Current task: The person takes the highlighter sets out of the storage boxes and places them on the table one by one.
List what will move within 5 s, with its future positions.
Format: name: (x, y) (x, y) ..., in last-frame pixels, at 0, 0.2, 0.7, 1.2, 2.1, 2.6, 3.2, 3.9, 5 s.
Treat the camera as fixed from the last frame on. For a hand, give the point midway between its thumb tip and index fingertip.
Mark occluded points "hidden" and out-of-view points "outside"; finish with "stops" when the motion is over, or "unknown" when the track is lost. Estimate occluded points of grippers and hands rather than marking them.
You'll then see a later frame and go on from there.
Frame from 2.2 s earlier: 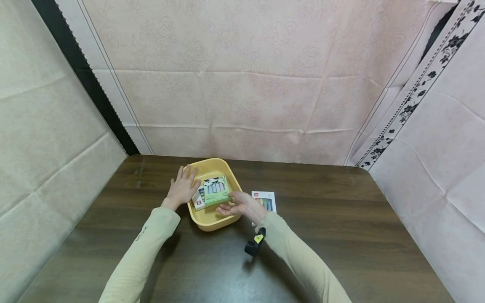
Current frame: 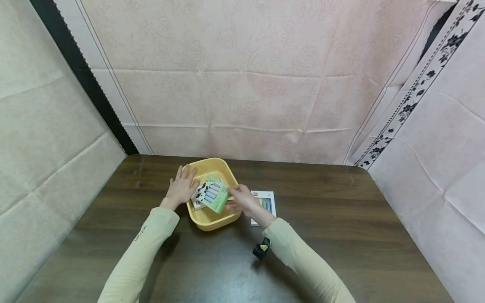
green panda highlighter box: (214, 194) (214, 195) (215, 195) (218, 195) (227, 195) (232, 193) (239, 193) (246, 186) (261, 182)
right hand: (226, 189) (228, 187) (230, 184) (234, 181) (241, 180) (247, 178) (252, 180) (261, 178) (276, 175)

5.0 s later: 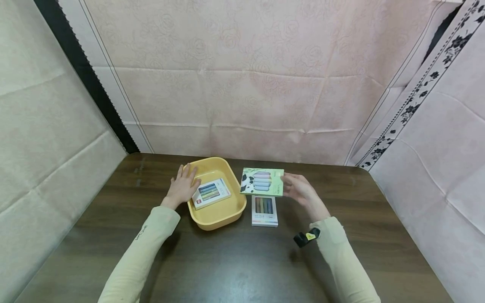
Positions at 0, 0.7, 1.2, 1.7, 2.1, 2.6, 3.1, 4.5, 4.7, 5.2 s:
green panda highlighter box: (262, 182) (273, 187) (279, 189) (286, 194) (290, 199) (295, 205) (295, 212) (292, 210) stops
right hand: (277, 176) (285, 171) (289, 170) (292, 173) (293, 177) (293, 182) (291, 190) stops

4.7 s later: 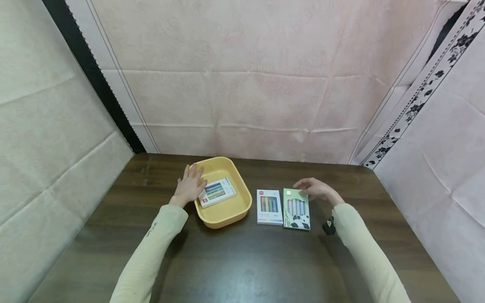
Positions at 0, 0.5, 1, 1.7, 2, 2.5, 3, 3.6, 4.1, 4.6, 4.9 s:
right hand: (295, 190) (295, 189) (294, 190) (295, 188) (297, 187) (297, 186) (297, 186) (297, 183) (290, 181) (279, 181) (269, 182)

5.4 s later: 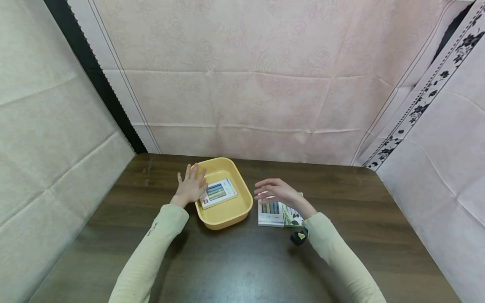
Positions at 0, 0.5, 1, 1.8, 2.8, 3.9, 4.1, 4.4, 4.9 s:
right hand: (257, 187) (244, 190) (237, 187) (235, 183) (232, 185) (229, 191) stops

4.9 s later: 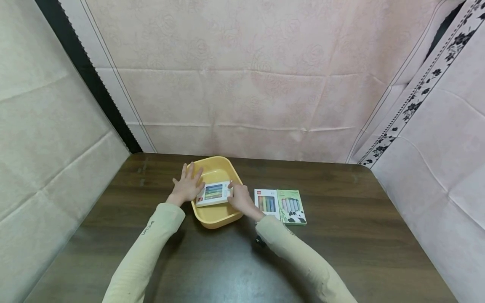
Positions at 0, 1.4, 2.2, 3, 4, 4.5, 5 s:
white highlighter box: (214, 193) (214, 190) (214, 190) (216, 192) (221, 195) (223, 193) (226, 190)
right hand: (227, 193) (227, 187) (228, 187) (230, 183) (236, 176) (239, 174) (243, 171)

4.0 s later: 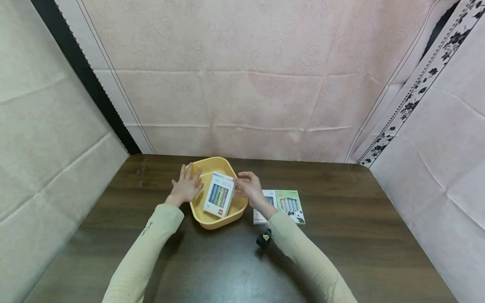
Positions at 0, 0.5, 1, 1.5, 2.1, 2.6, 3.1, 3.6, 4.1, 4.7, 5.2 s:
white highlighter box: (219, 195) (222, 193) (225, 190) (230, 188) (235, 186) (241, 187) (250, 187) (258, 190) (265, 193) (275, 198) (281, 200)
right hand: (234, 176) (237, 174) (242, 171) (249, 170) (254, 171) (260, 171) (269, 171) (276, 174) (281, 177) (287, 178) (290, 179)

